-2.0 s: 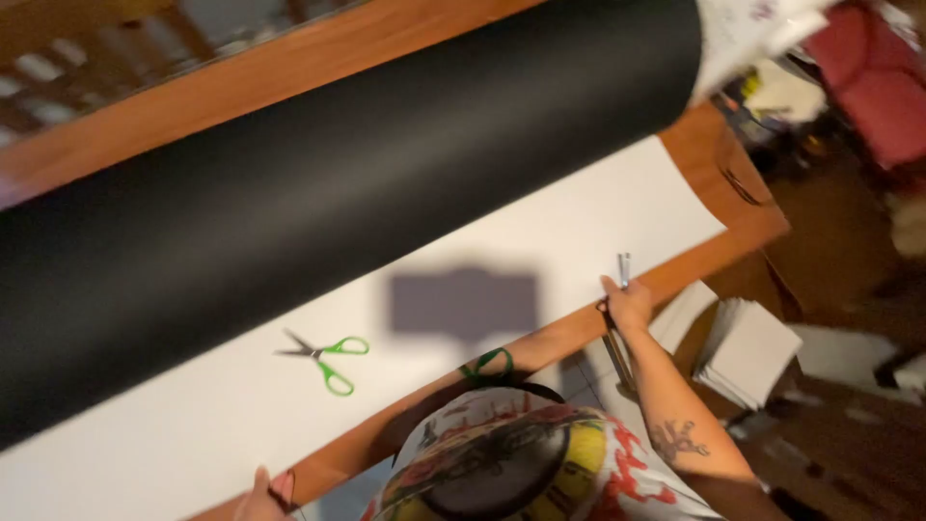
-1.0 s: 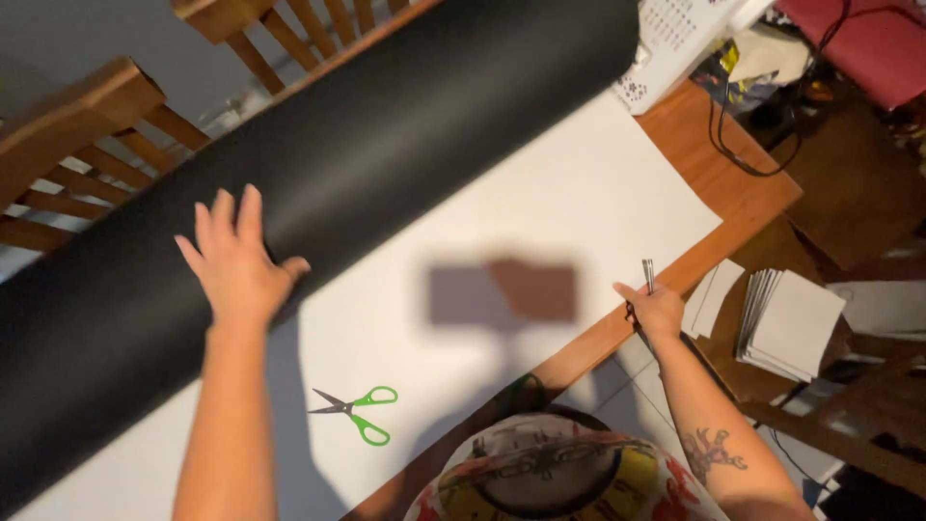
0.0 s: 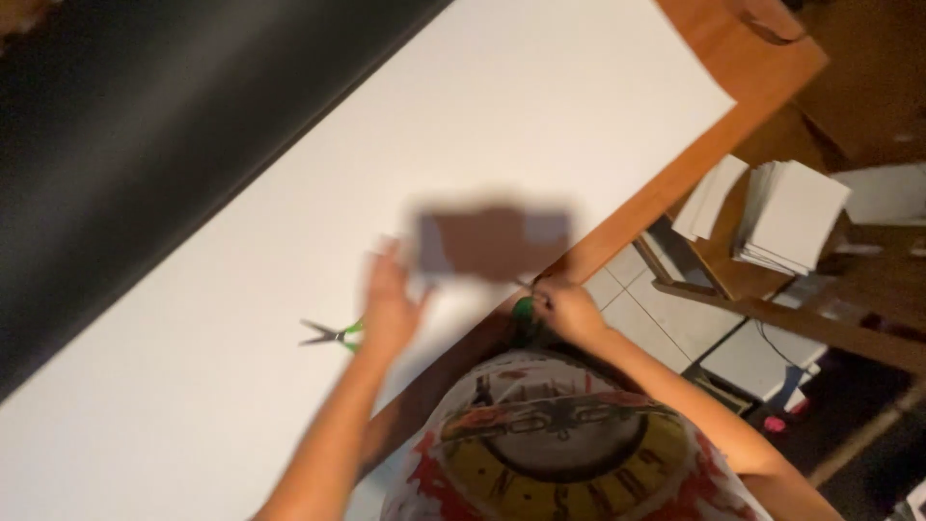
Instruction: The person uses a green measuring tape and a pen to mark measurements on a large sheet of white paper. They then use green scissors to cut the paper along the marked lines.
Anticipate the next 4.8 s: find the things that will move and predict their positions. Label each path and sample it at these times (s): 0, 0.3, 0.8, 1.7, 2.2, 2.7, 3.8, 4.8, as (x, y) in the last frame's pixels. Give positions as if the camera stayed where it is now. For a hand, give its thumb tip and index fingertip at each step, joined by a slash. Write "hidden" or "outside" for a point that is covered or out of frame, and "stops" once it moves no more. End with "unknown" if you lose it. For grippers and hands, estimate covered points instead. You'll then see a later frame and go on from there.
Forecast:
green measuring tape: (522, 314) (512, 320) (513, 303) (535, 207) (577, 165) (619, 48) (636, 35) (636, 34)
pen: (532, 289) (535, 285) (547, 259) (650, 124) (663, 158) (699, 102) (701, 98) (715, 86)
left hand: (429, 287)/(410, 249) (526, 340)/(515, 295) (506, 310)/(502, 300) (485, 234)/(480, 225) (528, 153)/(516, 154) (658, 146)/(671, 105) (698, 143)/(708, 104) (695, 132)/(691, 96)
right hand: (533, 304)/(537, 295) (530, 306)/(530, 287) (537, 298)/(528, 278) (638, 170)/(638, 168) (653, 190)/(649, 190) (678, 132)/(678, 136) (696, 127)/(694, 124) (686, 82)/(688, 70)

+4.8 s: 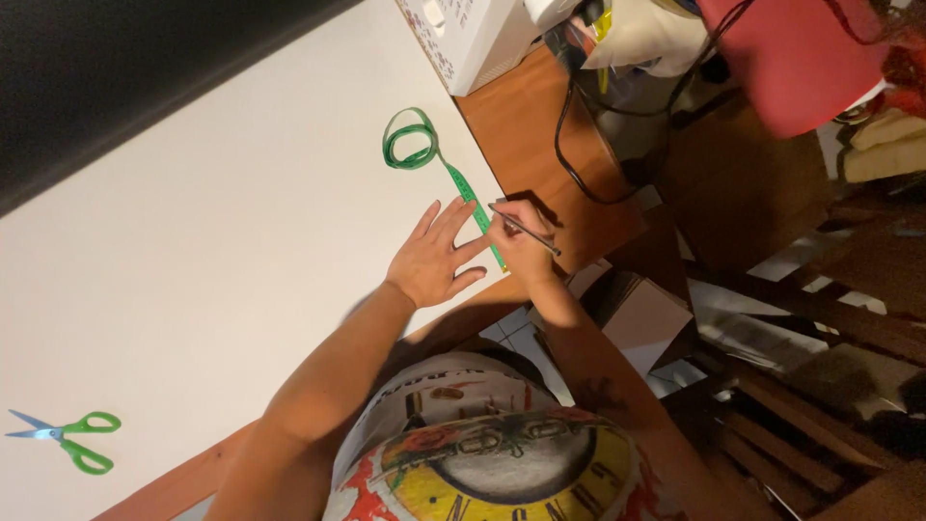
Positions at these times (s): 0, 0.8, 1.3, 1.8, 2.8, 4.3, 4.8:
green measuring tape: (438, 159) (440, 155) (439, 156) (440, 158) (407, 196) (369, 207) (369, 200)
pen: (524, 229) (518, 232) (534, 224) (532, 225) (453, 331) (454, 332) (439, 282)
left hand: (488, 276)/(495, 235) (488, 272)/(490, 237) (487, 270)/(494, 234) (488, 271)/(493, 236) (419, 308)/(429, 269) (401, 311)/(413, 276) (401, 309)/(412, 273)
right hand: (498, 215)/(498, 204) (492, 215)/(493, 209) (510, 206)/(513, 200) (505, 206)/(508, 200) (435, 319)/(438, 321) (431, 303)/(428, 292) (413, 263)/(412, 264)

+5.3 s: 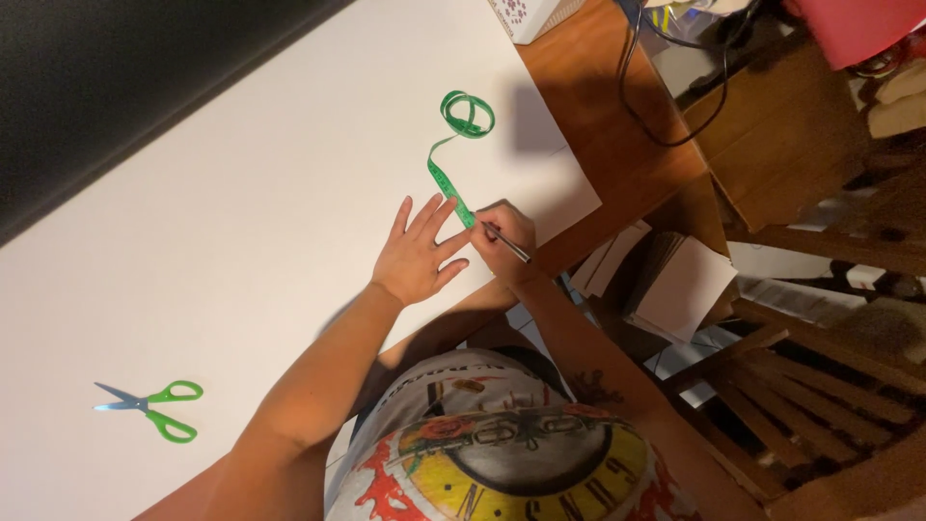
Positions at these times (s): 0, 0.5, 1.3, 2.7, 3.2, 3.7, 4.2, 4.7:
green measuring tape: (433, 158) (432, 159) (431, 159) (379, 207) (385, 209) stops
pen: (502, 237) (515, 225) (516, 223) (420, 355) (422, 354) (419, 289) stops
left hand: (470, 264)/(477, 229) (469, 263)/(478, 229) (469, 263)/(478, 229) (386, 323)/(397, 286) stops
right hand: (478, 219)/(479, 217) (495, 206)/(497, 205) (493, 205)/(496, 203) (412, 343)/(413, 324) (414, 341)/(412, 324) (391, 274)/(392, 270) (393, 279)/(391, 278) (404, 271)/(400, 276)

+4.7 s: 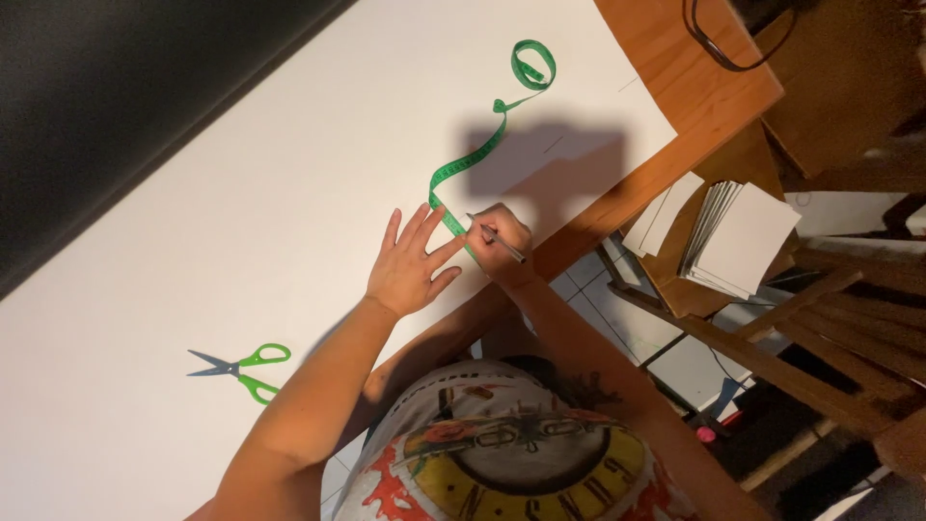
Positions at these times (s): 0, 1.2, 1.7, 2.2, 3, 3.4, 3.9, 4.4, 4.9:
green-handled scissors: (240, 369) (240, 369) (240, 369) (240, 369) (240, 369) (240, 369) (240, 369) (240, 369) (176, 310)
green measuring tape: (464, 162) (426, 200) (400, 224) (402, 218) stops
pen: (496, 239) (434, 333) (434, 366) (438, 350) (421, 302) (421, 304) (435, 285) (418, 320) (407, 338)
left hand: (461, 270)/(469, 235) (401, 318)/(407, 282) (386, 328)/(389, 294) (389, 324)/(394, 286) (388, 325)/(386, 293) (388, 323)/(385, 294) (386, 324)/(386, 293) (384, 325)/(386, 294) (218, 308)/(216, 277)
right hand: (480, 221)/(477, 225) (416, 333)/(411, 325) (420, 355)/(416, 353) (416, 347)/(418, 342) (394, 288)/(393, 283) (388, 289)/(389, 282) (415, 271)/(410, 267) (400, 308)/(398, 305) (393, 326)/(387, 313)

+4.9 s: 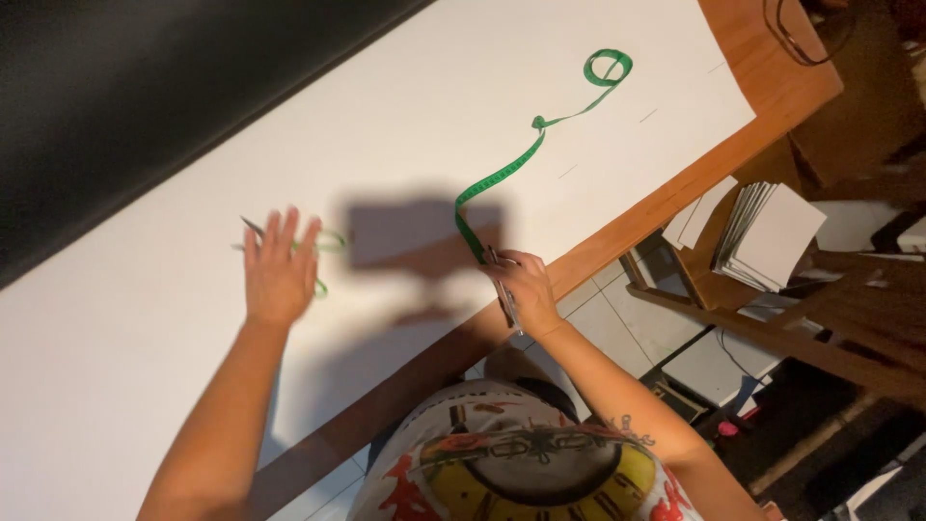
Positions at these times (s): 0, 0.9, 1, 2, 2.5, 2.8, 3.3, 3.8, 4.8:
green-handled scissors: (289, 247) (257, 199) stops
green measuring tape: (509, 169) (520, 187) (501, 181) (291, 154) (289, 152) (288, 152) (283, 150) stops
pen: (505, 291) (446, 348) (447, 341) (450, 380) (451, 387) (450, 390) (449, 389) (449, 388) (427, 327)
left hand: (316, 255)/(320, 223) (458, 233)/(453, 216) (455, 215)/(446, 207) (403, 308)/(373, 275) (411, 309)/(362, 271) (409, 310)/(366, 270) (407, 314)/(364, 265) (408, 316)/(369, 278) (397, 313)/(367, 277)
right hand: (493, 278)/(484, 267) (440, 326)/(428, 321) (440, 328)/(428, 323) (438, 376)/(431, 359) (434, 384)/(430, 367) (433, 385)/(429, 370) (432, 382)/(428, 371) (432, 379)/(426, 372) (402, 310)/(403, 309)

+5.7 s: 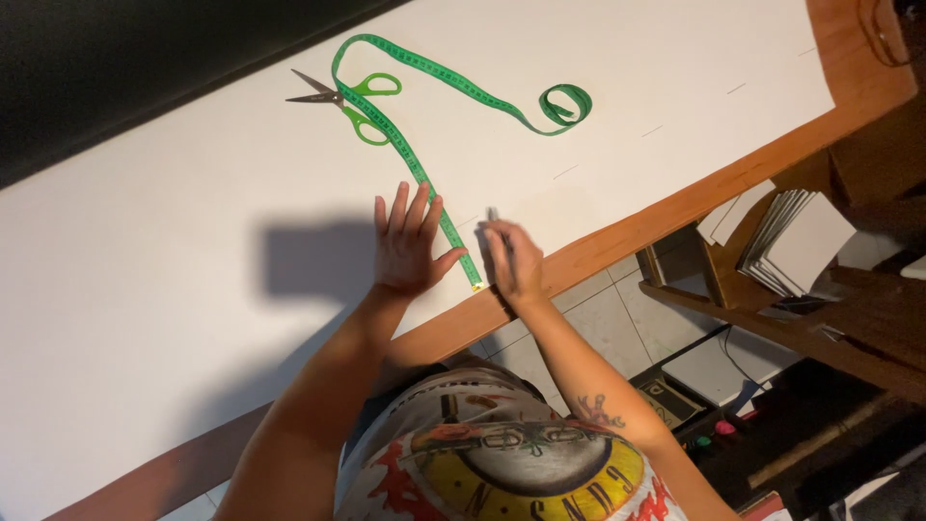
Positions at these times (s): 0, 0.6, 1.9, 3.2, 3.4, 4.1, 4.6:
green measuring tape: (382, 43) (374, 46) (306, 191) (306, 173) (307, 175) (303, 175) (286, 183)
pen: (503, 249) (447, 333) (397, 373) (400, 305) (397, 308) (418, 293) (357, 378)
left hand: (467, 250)/(440, 198) (434, 265)/(407, 209) (373, 299)/(345, 241) (361, 298)/(346, 241) (360, 300)/(346, 242) (376, 300)/(344, 242) (354, 308)/(322, 251)
right hand: (486, 231)/(484, 230) (430, 321)/(422, 308) (395, 365)/(386, 351) (375, 285)/(379, 286) (373, 287)/(376, 288) (399, 276)/(401, 275) (335, 367)/(331, 353)

